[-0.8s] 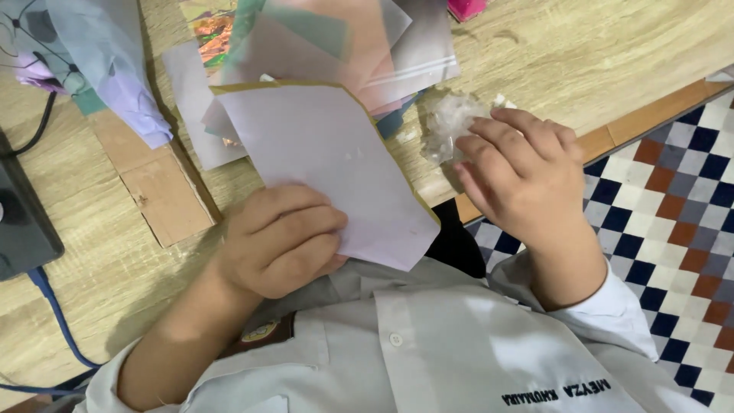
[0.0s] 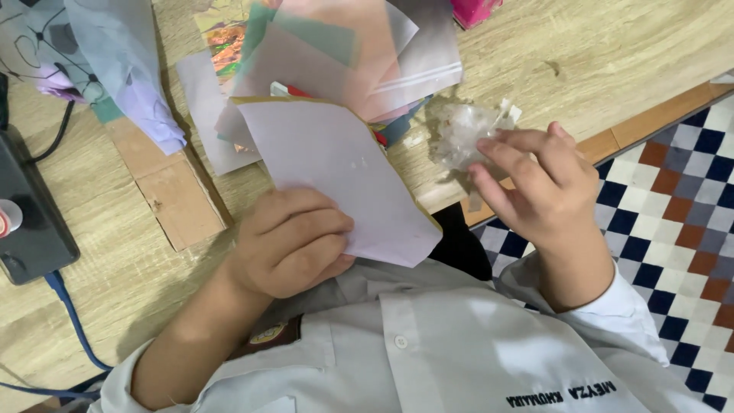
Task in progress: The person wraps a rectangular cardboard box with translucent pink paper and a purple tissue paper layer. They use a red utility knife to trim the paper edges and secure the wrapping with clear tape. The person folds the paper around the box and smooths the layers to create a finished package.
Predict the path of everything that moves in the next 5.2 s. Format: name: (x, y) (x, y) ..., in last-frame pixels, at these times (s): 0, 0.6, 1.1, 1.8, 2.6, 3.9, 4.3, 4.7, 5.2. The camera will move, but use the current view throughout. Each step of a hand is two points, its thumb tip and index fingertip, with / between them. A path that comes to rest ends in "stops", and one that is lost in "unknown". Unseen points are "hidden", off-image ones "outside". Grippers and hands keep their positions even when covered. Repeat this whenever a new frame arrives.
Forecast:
purple paper sheet with gold border: (338, 174) (340, 157) (277, 246) (345, 257) (345, 249) (236, 303) (286, 238) (214, 204) (144, 157)
crumpled wad of clear tape: (470, 132) (473, 127) (462, 124) (469, 130) (492, 134) stops
red utility knife: (294, 92) (294, 92) (294, 92) (294, 92) (294, 92) (294, 92) (294, 92) (294, 92) (308, 129)
left hand: (346, 259)/(333, 241) (358, 274)/(360, 268) (308, 361)/(325, 348) (350, 335)/(373, 331) (277, 346)/(288, 257) outside/(264, 324) (246, 315)/(262, 298) (187, 279)/(120, 217) (149, 233)/(131, 181)
right hand: (471, 158)/(488, 142) (466, 166)/(475, 119) (452, 188)/(473, 122) (458, 188)/(502, 133) (397, 253)/(389, 243) (354, 304)/(343, 242) (370, 234)/(351, 195) (295, 183)/(292, 116) (317, 155)/(314, 116)

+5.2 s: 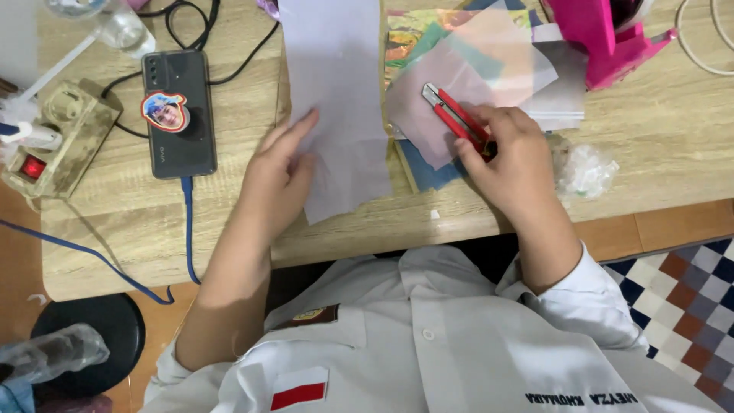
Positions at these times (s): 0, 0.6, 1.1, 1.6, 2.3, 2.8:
purple paper sheet with gold border: (337, 98) (355, 131) (360, 119) (340, 162) (361, 171) (362, 169)
red utility knife: (459, 119) (482, 103) (438, 107) (425, 159) (418, 172) (418, 174)
left hand: (308, 160)/(318, 112) (347, 204)/(340, 152) (381, 193)/(374, 153) (350, 214)/(342, 200) (364, 266)/(369, 185) (363, 266)/(370, 185)
right hand: (456, 142)/(468, 111) (477, 118)/(492, 104) (437, 150)/(442, 93) (437, 179)/(433, 164) (429, 182)/(421, 159) (428, 182)/(418, 162)

